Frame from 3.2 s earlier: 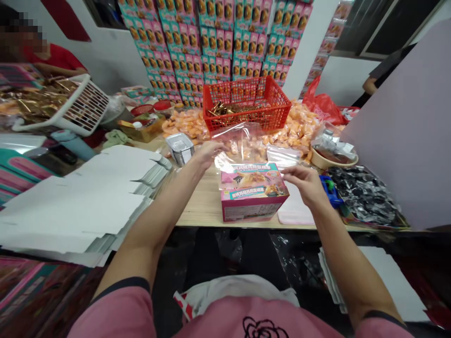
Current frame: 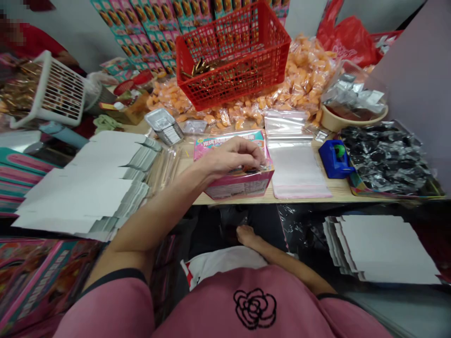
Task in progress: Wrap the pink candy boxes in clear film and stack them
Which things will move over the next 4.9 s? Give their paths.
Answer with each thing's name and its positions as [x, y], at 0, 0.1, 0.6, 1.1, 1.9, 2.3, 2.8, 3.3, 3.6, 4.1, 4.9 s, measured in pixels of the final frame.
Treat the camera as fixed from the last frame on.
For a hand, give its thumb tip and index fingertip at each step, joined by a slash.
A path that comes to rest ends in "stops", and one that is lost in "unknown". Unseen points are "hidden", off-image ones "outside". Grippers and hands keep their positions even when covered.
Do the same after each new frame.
clear plastic film bag: [238, 169] [237, 170] [234, 170] [233, 173] [231, 184] [229, 185] [227, 177] [230, 168] stops
left hand: [261, 165]/[261, 167] [268, 157]/[270, 162] [266, 146]/[269, 166] [265, 144]/[265, 163] [193, 195]/[199, 205] [196, 203]/[194, 210] [193, 194]/[190, 198] [195, 176]/[192, 181] stops

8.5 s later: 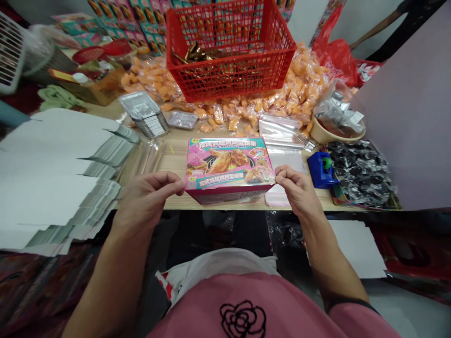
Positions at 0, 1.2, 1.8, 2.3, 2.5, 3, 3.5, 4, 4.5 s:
stack of pink and teal candy boxes: [230, 169] [230, 169] [230, 169] [231, 170] [229, 171] [231, 171] [230, 174] [233, 199] [226, 181]
clear plastic film bag: [230, 176] [233, 178] [238, 175] [232, 174] [229, 174] [231, 174] [230, 177] [233, 198] [228, 181]
left hand: [188, 185]/[183, 190] [187, 187]/[181, 196] [176, 180]/[170, 167] unknown
right hand: [275, 177]/[279, 185] [273, 180]/[280, 187] [274, 179]/[280, 184] [254, 177]/[272, 158] [268, 177]/[274, 164] [281, 167]/[280, 158] [264, 174]/[256, 175] [259, 232]/[260, 205] [265, 204]/[262, 177]

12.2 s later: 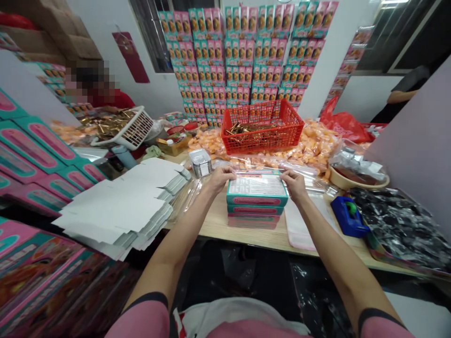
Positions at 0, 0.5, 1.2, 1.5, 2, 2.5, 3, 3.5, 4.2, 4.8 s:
stack of pink and teal candy boxes: [256, 199] [256, 199] [256, 199] [256, 185] [254, 206] stops
clear plastic film bag: [256, 180] [258, 177] [257, 180] [256, 173] [252, 226] [254, 269] [248, 270] [247, 266] [257, 275] [261, 275]
thin peel-off backing strip: hidden hidden hidden hidden hidden hidden hidden [228, 296] [297, 318] hidden
left hand: [236, 178]/[235, 177] [243, 174]/[237, 174] [241, 174]/[235, 176] [239, 163]/[239, 168] [232, 228]/[235, 225] [225, 276]/[229, 292] [233, 305]/[235, 308] [222, 303]/[232, 291] [231, 279]/[233, 283] [230, 287]/[231, 291]
right hand: [279, 177]/[282, 181] [276, 173]/[278, 171] [276, 173]/[280, 172] [281, 168]/[285, 169] [279, 230]/[280, 229] [286, 291]/[285, 294] [240, 299]/[237, 298] [230, 297]/[230, 303] outside [314, 309]/[325, 297]

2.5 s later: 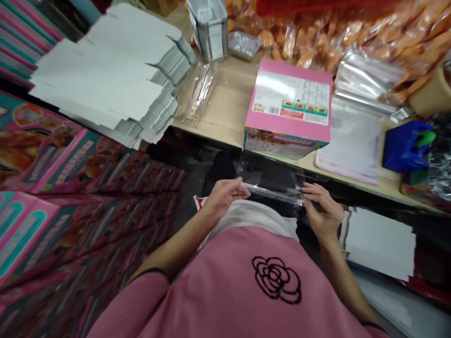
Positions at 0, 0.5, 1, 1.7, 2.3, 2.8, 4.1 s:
clear plastic film bag: [273, 177] [266, 176] [265, 172] [275, 181] [278, 182] [279, 180] [293, 109]
thin peel-off backing strip: hidden hidden [243, 192] [308, 216] hidden hidden hidden
left hand: [242, 177]/[244, 189] [247, 199]/[248, 200] [236, 196]/[245, 189] [248, 180]/[249, 184] [246, 186]/[246, 189] [247, 185]/[246, 186] [255, 113]/[251, 121]
right hand: [301, 197]/[301, 199] [255, 196]/[252, 195] [244, 193]/[244, 197] [338, 244]/[337, 244] [317, 211]/[332, 206] [318, 198]/[317, 201] [330, 128]/[333, 132]

